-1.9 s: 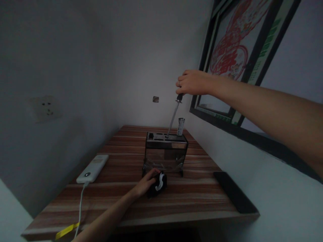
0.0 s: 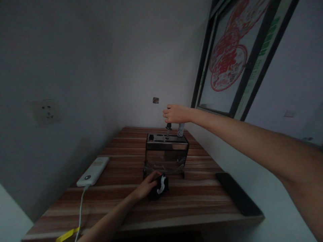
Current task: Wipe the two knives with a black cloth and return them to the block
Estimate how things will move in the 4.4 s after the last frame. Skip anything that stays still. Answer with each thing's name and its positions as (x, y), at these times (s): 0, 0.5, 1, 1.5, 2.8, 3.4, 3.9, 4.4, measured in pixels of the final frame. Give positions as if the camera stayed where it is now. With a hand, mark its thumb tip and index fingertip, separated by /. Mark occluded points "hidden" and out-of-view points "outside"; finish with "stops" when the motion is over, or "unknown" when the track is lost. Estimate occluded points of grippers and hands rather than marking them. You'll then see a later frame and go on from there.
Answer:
slim black-handled knife: (168, 130) (168, 134) (168, 136) (167, 137) (171, 128) stops
black cloth with white trim: (159, 187) (159, 187) (159, 187) (160, 187) (161, 184) (163, 185) (167, 183) (168, 182)
left hand: (158, 183)/(161, 177) (158, 184)/(161, 177) (158, 183)/(161, 176) (158, 183)/(161, 177) (158, 179)/(160, 173) (160, 183)/(162, 176) (162, 186)/(164, 175) (168, 156)/(168, 157)
right hand: (169, 120)/(171, 121) (167, 129)/(169, 130) (167, 131)/(169, 132) (167, 132)/(169, 133) (182, 167)/(178, 168) (168, 183)/(164, 179) (172, 177)/(170, 173) (174, 175)/(171, 172)

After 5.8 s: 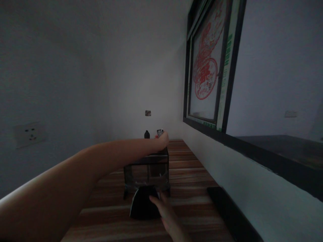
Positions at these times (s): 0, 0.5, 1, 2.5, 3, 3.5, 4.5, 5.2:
steel cleaver with pale handle: (160, 135) (159, 134) (156, 140) (120, 156) (139, 206) (139, 195) (146, 186) (152, 189)
black cloth with white trim: (145, 203) (145, 202) (145, 202) (149, 201) hidden hidden (137, 217) (133, 222)
left hand: (174, 143)/(174, 139) (170, 144)/(170, 140) (166, 133)/(167, 132) (116, 182)/(105, 189) outside (127, 233)/outside (131, 237)/(126, 241) outside/(134, 232)
right hand: (151, 197)/(152, 189) (151, 197)/(151, 188) (151, 197)/(151, 189) (154, 195)/(155, 189) (160, 192)/(158, 189) unknown

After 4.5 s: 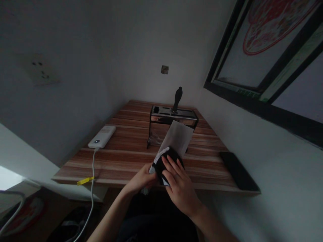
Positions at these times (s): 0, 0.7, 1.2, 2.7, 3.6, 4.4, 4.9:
steel cleaver with pale handle: (174, 143) (177, 145) (176, 145) (173, 142) (164, 159) (166, 155) (170, 139)
black cloth with white trim: (167, 163) (165, 166) (164, 168) (162, 166) (172, 143) (175, 134) (160, 161)
right hand: (169, 181)/(159, 174) (163, 180)/(150, 172) (161, 180)/(151, 168) (158, 186)/(148, 165) (168, 157)/(159, 142) (171, 146)/(163, 133) (156, 176)/(147, 161)

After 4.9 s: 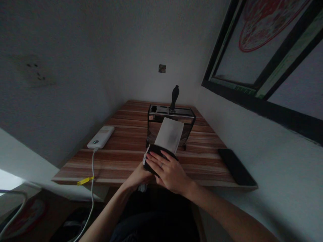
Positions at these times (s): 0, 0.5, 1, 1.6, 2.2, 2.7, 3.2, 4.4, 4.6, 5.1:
steel cleaver with pale handle: (168, 138) (170, 140) (170, 139) (172, 132) (166, 153) (163, 156) hidden (171, 140) (172, 139) (174, 134)
black cloth with white trim: (159, 159) (159, 164) (160, 163) (166, 144) (176, 126) (172, 136) (158, 162) (161, 163) (162, 162) (165, 150)
right hand: (155, 174)/(146, 159) (153, 183)/(145, 164) (155, 180)/(145, 162) (164, 158)/(153, 144) (174, 137)/(165, 125) (169, 149)/(160, 136) (153, 178)/(145, 162) (157, 180)/(146, 163) (159, 177)/(148, 161) (163, 165)/(153, 150)

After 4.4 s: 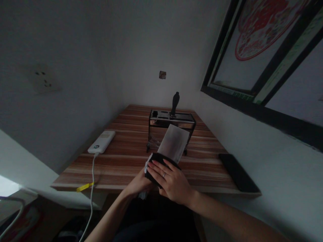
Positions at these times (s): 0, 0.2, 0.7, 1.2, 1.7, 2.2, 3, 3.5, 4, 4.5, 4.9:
steel cleaver with pale handle: (172, 145) (172, 144) (175, 139) (166, 161) (168, 159) (162, 163) (172, 145) (173, 146) (173, 145) (174, 143) (175, 139)
black cloth with white trim: (161, 169) (163, 167) (166, 156) (175, 138) (178, 130) (172, 144) (161, 166) (161, 169) (162, 169) (163, 165) (165, 158)
right hand: (158, 186)/(147, 169) (159, 183)/(149, 167) (164, 171)/(154, 155) (173, 150)/(164, 136) (175, 141)/(170, 126) (169, 158)/(161, 142) (158, 182)/(148, 165) (156, 187)/(147, 169) (159, 186)/(148, 168) (162, 180)/(150, 164) (164, 172)/(153, 157)

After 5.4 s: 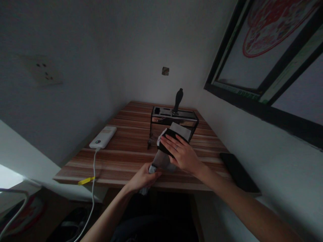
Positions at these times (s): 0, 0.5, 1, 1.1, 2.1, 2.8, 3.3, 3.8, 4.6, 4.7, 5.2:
steel cleaver with pale handle: (163, 160) (167, 156) (168, 155) (167, 157) (172, 142) (173, 142) (176, 135) (166, 156) (168, 157) (167, 158) (173, 140)
black cloth with white trim: (172, 143) (178, 130) (179, 127) (179, 130) (161, 165) (161, 164) (169, 148) (175, 133) (180, 132) (179, 133) (164, 161)
right hand: (170, 155)/(160, 141) (176, 141)/(168, 127) (176, 138)/(170, 124) (175, 141)/(169, 127) (158, 179)/(148, 164) (160, 177)/(149, 163) unknown

